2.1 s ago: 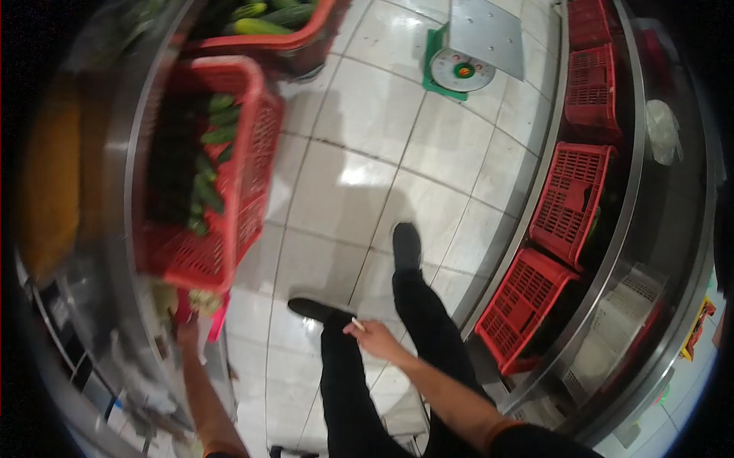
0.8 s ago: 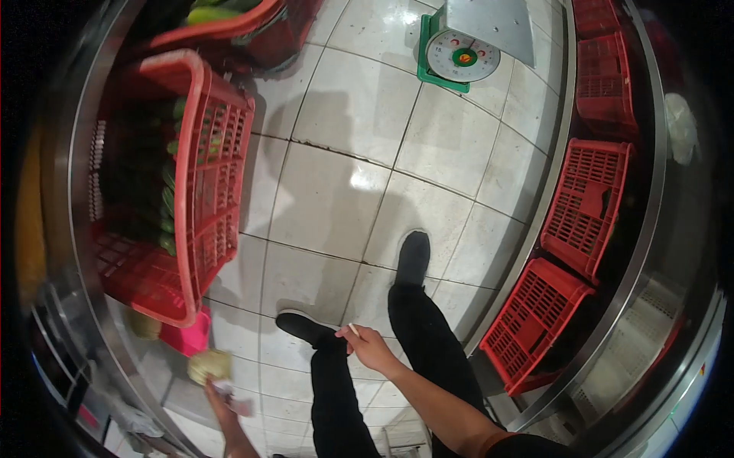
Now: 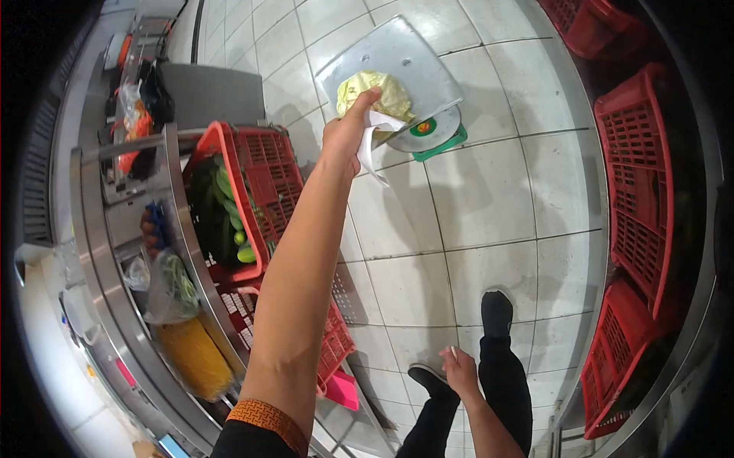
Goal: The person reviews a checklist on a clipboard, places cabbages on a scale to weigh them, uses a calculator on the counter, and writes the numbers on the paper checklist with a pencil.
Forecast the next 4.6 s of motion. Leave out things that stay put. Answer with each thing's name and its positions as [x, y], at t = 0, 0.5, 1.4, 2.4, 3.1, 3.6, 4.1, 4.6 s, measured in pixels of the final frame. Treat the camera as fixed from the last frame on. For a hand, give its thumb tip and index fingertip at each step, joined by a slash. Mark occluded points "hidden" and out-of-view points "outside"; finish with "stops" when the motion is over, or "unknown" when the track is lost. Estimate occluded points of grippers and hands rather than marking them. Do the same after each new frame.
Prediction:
large smooth cabbage: hidden hidden hidden [399, 401] [391, 408] [397, 408] [400, 397] [425, 366]
large leafy cabbage: [305, 390] [305, 390] [305, 390] [305, 390] [305, 390] [308, 384] [319, 394] [344, 423]
white handwritten paper note: [376, 140] [379, 248] [403, 397] [389, 394] hidden hidden hidden hidden
pale pencil: [454, 354] [454, 350] [412, 390] [396, 397] [384, 400] [394, 395] [405, 390] [445, 363]
left hand: [380, 93]/[376, 113] [349, 217]/[331, 213] [335, 385]/[333, 384] [374, 418]/[379, 408] [346, 396]/[353, 389] [310, 387]/[314, 378] [316, 402]/[318, 399] [335, 432]/[344, 421]
right hand: [448, 349]/[444, 355] [447, 345]/[441, 348] [403, 393]/[408, 396] [391, 406]/[396, 396] [373, 419]/[385, 397] [387, 418]/[391, 401] [391, 407]/[398, 392] [421, 389]/[426, 364]

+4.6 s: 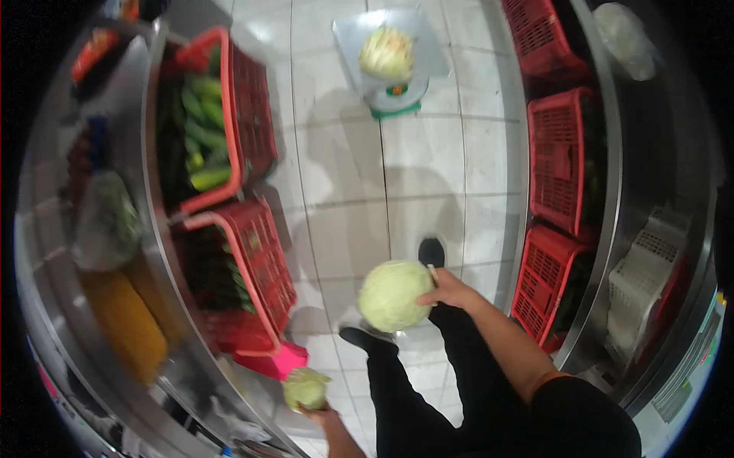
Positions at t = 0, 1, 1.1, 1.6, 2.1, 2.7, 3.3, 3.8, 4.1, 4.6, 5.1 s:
large smooth cabbage: [397, 295] [447, 70] [444, 75] [446, 54] [421, 38] [421, 30] [415, 30] stops
large leafy cabbage: [305, 389] [359, 10] [360, 10] [357, 10] [355, 11] [356, 17] [356, 25] stops
white handwritten paper note: hidden hidden [466, 35] [461, 13] outside outside [505, 86] [467, 268] [421, 328] [438, 337] [438, 338]
pale pencil: [434, 274] [487, 42] [484, 45] [477, 20] [441, 3] [459, 2] [489, 140] [489, 263] [465, 313] [454, 337] [450, 339]
left hand: [296, 404]/[298, 390] [339, 10]/[336, 12] [338, 6]/[337, 15] [334, 8]/[329, 9] [335, 8]/[327, 8] [328, 12]/[308, 12] [386, 55]/[373, 48] [469, 260]/[467, 262] [423, 322]/[420, 326] [438, 332]/[436, 332] [440, 333]/[436, 333]
right hand: [417, 302]/[410, 282] [468, 43]/[467, 45] [468, 47]/[465, 48] [464, 24]/[459, 25] [441, 13]/[433, 4] [447, 12]/outside [509, 87]/[520, 75] [481, 262]/[493, 241] [463, 303]/[458, 299] [452, 326]/[447, 331] [449, 328]/[445, 331]

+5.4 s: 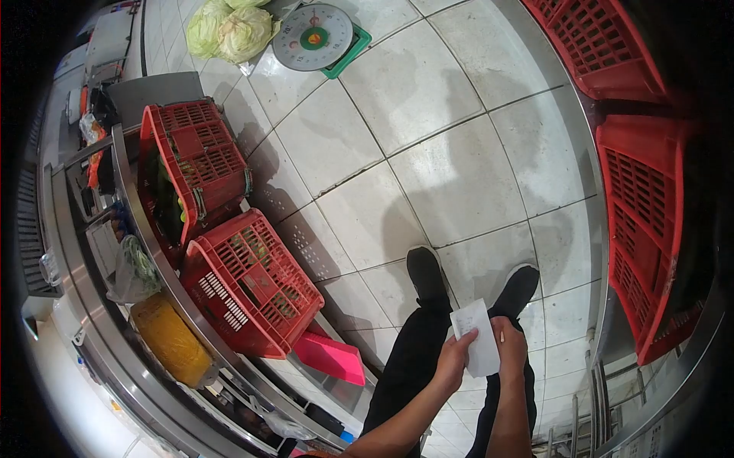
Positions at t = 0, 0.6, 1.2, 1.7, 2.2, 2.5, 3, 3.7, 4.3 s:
white handwritten paper note: [477, 338] [475, 337] [429, 335] [269, 402] [204, 395] [101, 390] hidden hidden hidden
pale pencil: [502, 337] [500, 336] [501, 346] [512, 457] hidden hidden hidden hidden hidden
left hand: [475, 331]/[478, 329] [473, 329]/[478, 327] [424, 334]/[428, 328] [263, 401]/[264, 387] [193, 393]/[195, 378] [75, 381]/[81, 349] unknown
right hand: [495, 321]/[496, 322] [495, 321]/[495, 322] [493, 334]/[490, 336] outside/[509, 454] unknown

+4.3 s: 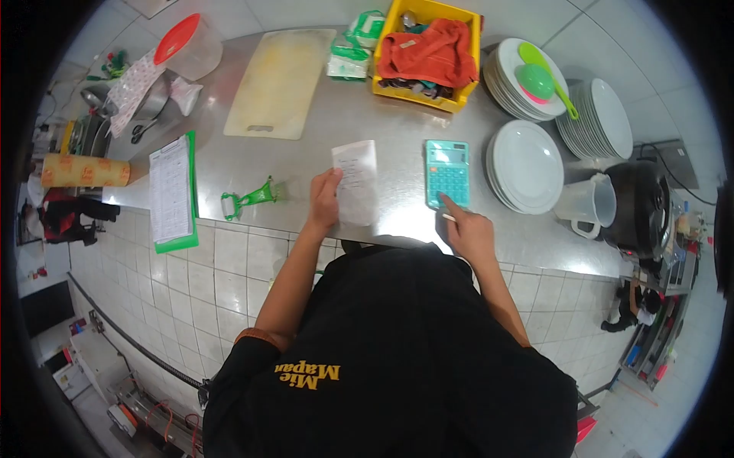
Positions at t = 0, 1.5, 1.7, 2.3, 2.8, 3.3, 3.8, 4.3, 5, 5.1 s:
white handwritten paper note: [356, 182] [292, 290] [291, 292] [289, 291] [298, 243] [364, 236] [377, 239] [374, 238] [366, 237] [364, 237]
pale pencil: [448, 216] [450, 208] [446, 216] [470, 207] [464, 211] [466, 213] [464, 213] [463, 211] stops
left hand: [335, 171]/[346, 181] [277, 283]/[283, 284] [279, 282]/[284, 285] [276, 281]/[281, 283] [272, 237]/[284, 239] [342, 213]/[357, 212] [339, 220]/[361, 227] [340, 225]/[363, 224] [330, 228]/[344, 219] [328, 229]/[340, 218]
right hand: [450, 217]/[445, 195] [454, 212]/[448, 195] [452, 218]/[445, 204] [473, 211]/[469, 193] [467, 215]/[461, 197] [469, 217]/[462, 197] [467, 216]/[461, 197] [465, 214]/[459, 194] stops

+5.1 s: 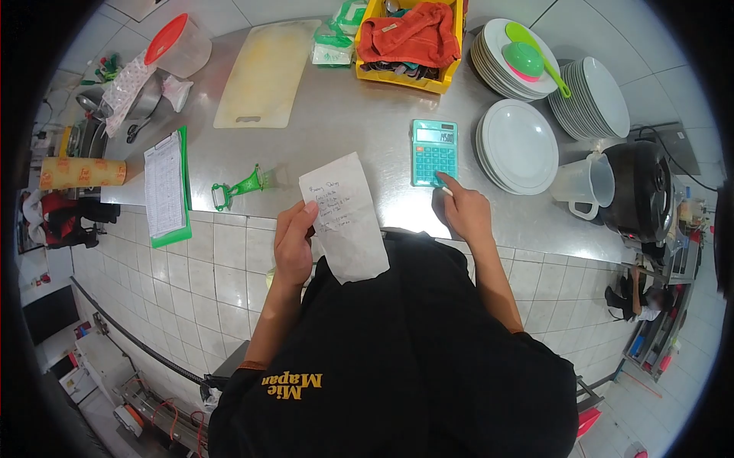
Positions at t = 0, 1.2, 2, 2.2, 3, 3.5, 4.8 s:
white handwritten paper note: [344, 218] [290, 250] [410, 370] [420, 391] [455, 402] [418, 394] [318, 299]
pale pencil: [446, 191] [457, 193] [471, 307] [483, 317] [524, 353] [494, 347] [456, 200]
left hand: [307, 209]/[320, 199] [247, 266]/[260, 245] [396, 371]/[402, 362] [412, 390]/[416, 385] [442, 404]/[447, 404] [410, 395]/[415, 392] [313, 302]/[315, 305]
right hand: [450, 195]/[443, 175] [462, 195]/[450, 179] [474, 307]/[475, 306] [489, 314]/[489, 313] [524, 360]/[518, 359] [493, 355]/[492, 352] [465, 206]/[458, 182]

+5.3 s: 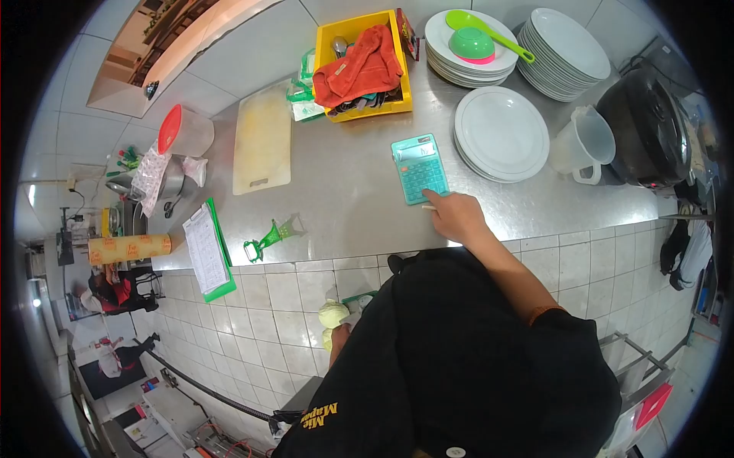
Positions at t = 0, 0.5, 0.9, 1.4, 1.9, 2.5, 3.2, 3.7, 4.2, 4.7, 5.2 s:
white handwritten paper note: [355, 320] [349, 315] hidden hidden hidden [345, 320] [293, 334] [290, 394] [226, 356] [200, 302] [192, 276]
pale pencil: [429, 207] [428, 208] [431, 207] [421, 210] [441, 206] [437, 204] [312, 277] [254, 296] [220, 269] [206, 261] [203, 257]
green clipboard with checklist: [208, 250] [208, 250] [208, 250] [208, 250] [208, 250] [208, 250] [208, 250] [208, 250] [208, 250] [209, 253] [205, 227]
left hand: [350, 325]/[348, 323] [345, 323]/[343, 323] [343, 325]/[345, 324] [342, 326]/[343, 326] [345, 328]/[344, 326] [337, 320]/[341, 322] [269, 334]/[283, 318] [289, 396]/[285, 393] [227, 367]/[226, 362] [195, 305]/[199, 296] [185, 276]/[189, 270]
right hand: [437, 209]/[428, 192] [437, 211]/[428, 193] [437, 210]/[429, 190] [429, 213]/[417, 197] [446, 208]/[439, 188] [427, 202]/[415, 187] [287, 284]/[288, 300] [261, 306]/[245, 298] [228, 283]/[220, 278] [210, 270]/[206, 268] [204, 265]/[199, 257]

